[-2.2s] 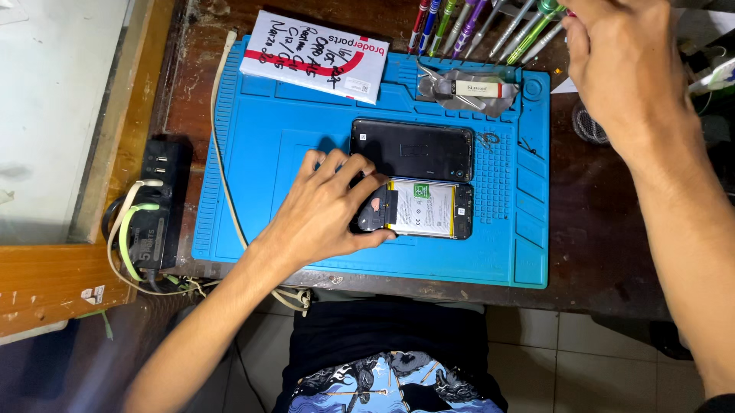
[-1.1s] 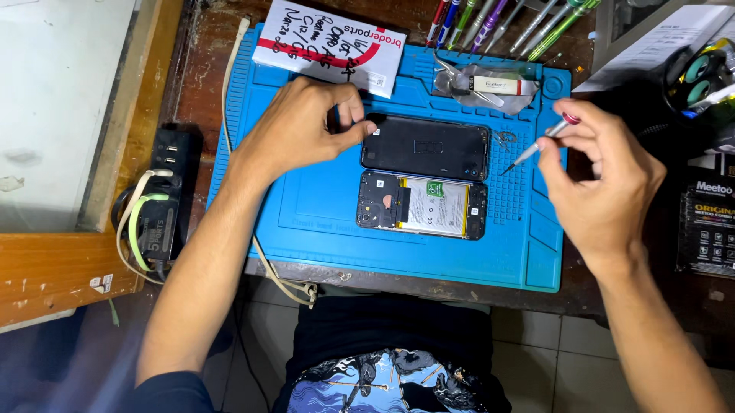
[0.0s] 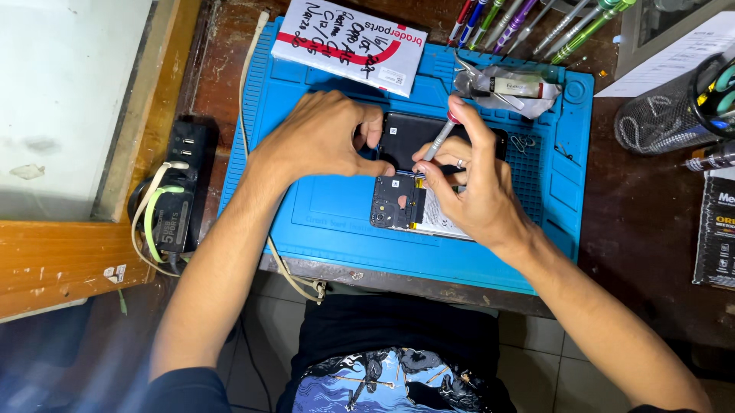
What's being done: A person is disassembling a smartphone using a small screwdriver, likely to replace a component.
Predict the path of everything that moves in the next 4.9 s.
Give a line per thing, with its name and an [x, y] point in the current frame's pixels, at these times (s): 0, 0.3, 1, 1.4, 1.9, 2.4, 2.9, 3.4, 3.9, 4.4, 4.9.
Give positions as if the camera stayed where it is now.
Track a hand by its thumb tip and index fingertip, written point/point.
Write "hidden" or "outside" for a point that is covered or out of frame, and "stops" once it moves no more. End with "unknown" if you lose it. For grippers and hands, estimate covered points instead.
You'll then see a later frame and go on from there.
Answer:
silver precision screwdriver with red cap: [439, 141] [429, 147] [428, 155] [427, 157] [431, 152] [429, 152] [428, 153] [425, 158] stops
right hand: [421, 170]/[456, 101] [411, 174]/[438, 117] [422, 167]/[425, 129] [418, 167]/[429, 124] [430, 164]/[437, 120] [427, 163]/[433, 119] [422, 165]/[429, 123] stops

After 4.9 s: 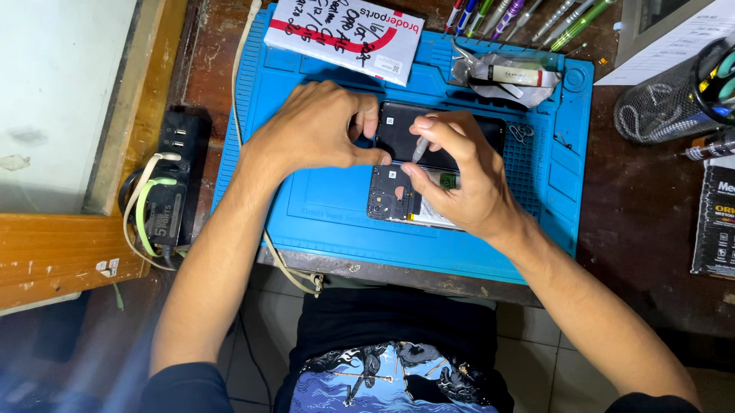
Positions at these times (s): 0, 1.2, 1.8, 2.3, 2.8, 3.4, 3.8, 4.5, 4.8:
silver precision screwdriver with red cap: [420, 147] [424, 143] [424, 144] [438, 132] [458, 120] [457, 128] [440, 153] [428, 161] [420, 177]
left hand: [382, 161]/[366, 138] [382, 161]/[365, 139] [380, 162]/[365, 139] [385, 158]/[385, 144] [416, 171]/[414, 166] [406, 144]/[405, 147] [406, 154]/[386, 150] [391, 174]/[374, 161] [390, 171]/[379, 160]
right hand: [416, 159]/[424, 113] [424, 157]/[428, 110] [425, 156]/[429, 110] [428, 148]/[452, 93] [436, 141]/[491, 77] [436, 147]/[486, 85] [421, 175]/[455, 114] [420, 179]/[441, 126] [412, 186]/[421, 154]

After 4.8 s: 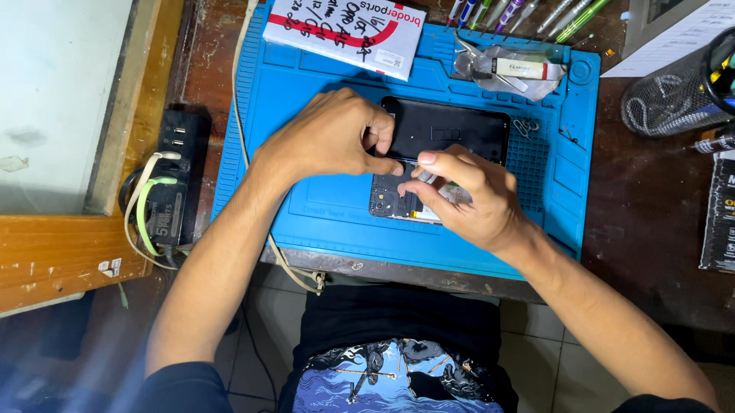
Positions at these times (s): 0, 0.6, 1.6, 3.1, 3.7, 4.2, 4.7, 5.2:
right hand: [414, 183]/[424, 151] [412, 179]/[416, 154] [412, 183]/[410, 164] [423, 179]/[425, 145] [420, 181]/[421, 148] [417, 185]/[421, 157] [421, 182]/[422, 154] [416, 186]/[420, 160]

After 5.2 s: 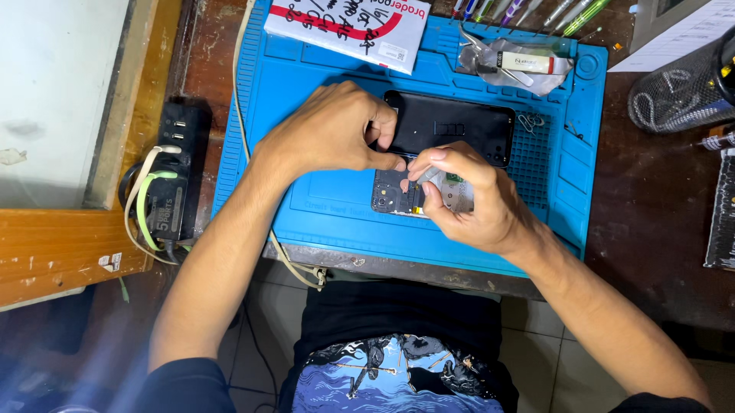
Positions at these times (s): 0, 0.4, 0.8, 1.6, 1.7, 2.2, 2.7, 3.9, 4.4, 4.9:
silver precision screwdriver with red cap: [427, 174] [425, 174] [424, 178] [424, 177] [425, 175] [422, 179] [427, 173] [423, 175] [436, 162] [477, 131]
left hand: [396, 165]/[382, 151] [396, 164]/[382, 151] [396, 163]/[382, 150] [396, 164]/[382, 151] [396, 164]/[382, 151] [394, 165]/[382, 150] [394, 164]/[382, 150] [395, 164]/[381, 151] [397, 163]/[388, 151] [426, 184]/[423, 174]
right hand: [419, 181]/[423, 155] [417, 180]/[423, 156] [417, 184]/[424, 158] [418, 181]/[423, 158] [419, 181]/[421, 157] [420, 183]/[423, 157] [422, 180]/[422, 153] [419, 182]/[417, 149] [424, 176]/[440, 126] [446, 159]/[514, 92]

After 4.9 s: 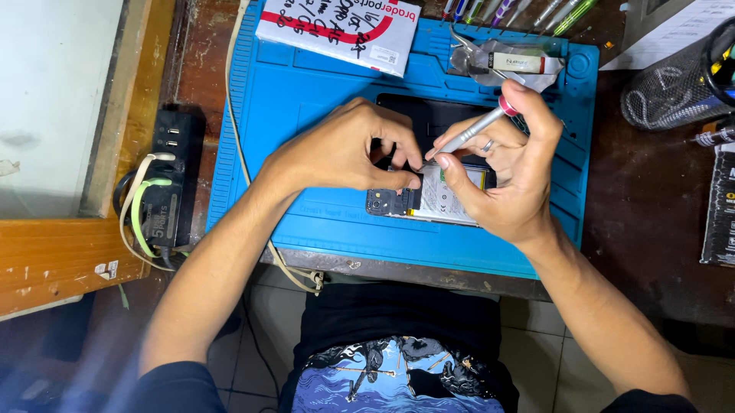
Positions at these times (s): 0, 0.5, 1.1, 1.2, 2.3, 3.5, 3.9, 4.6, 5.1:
silver precision screwdriver with red cap: [469, 133] [427, 170] [414, 195] [411, 203] [417, 199] [417, 206] stops
left hand: [420, 186]/[417, 177] [390, 128]/[393, 131] [395, 182]/[393, 145] stops
right hand: [439, 161]/[503, 94] [415, 198]/[439, 129] [405, 202]/[407, 165] [404, 210]/[405, 191] [410, 208]/[410, 188] [406, 210]/[407, 194] [406, 213]/[407, 198] [402, 216]/[405, 201] [409, 214]/[409, 200]

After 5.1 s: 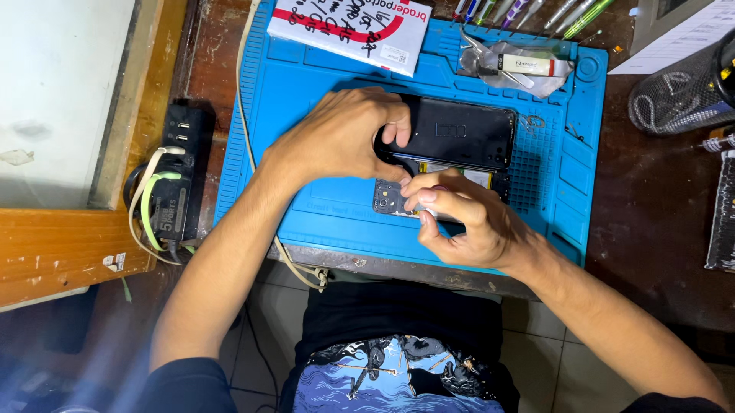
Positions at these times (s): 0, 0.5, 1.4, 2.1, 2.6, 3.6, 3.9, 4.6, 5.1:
silver precision screwdriver with red cap: [423, 206] [424, 206] [422, 204] [420, 210] [441, 179] [488, 140] [436, 169] [405, 197] [398, 210]
left hand: [399, 181]/[396, 146] [398, 181]/[396, 147] [399, 183]/[396, 146] [399, 182]/[397, 147] [408, 174]/[408, 165] [400, 128]/[403, 141] [406, 142]/[398, 133] [396, 177]/[391, 145] [396, 177]/[393, 146]
right hand: [416, 212]/[418, 197] [420, 211]/[420, 196] [418, 210]/[418, 192] [418, 211]/[415, 191] [424, 199]/[447, 149] [459, 158]/[532, 106] [423, 192]/[464, 132] [404, 204]/[406, 172] [402, 212]/[390, 206]

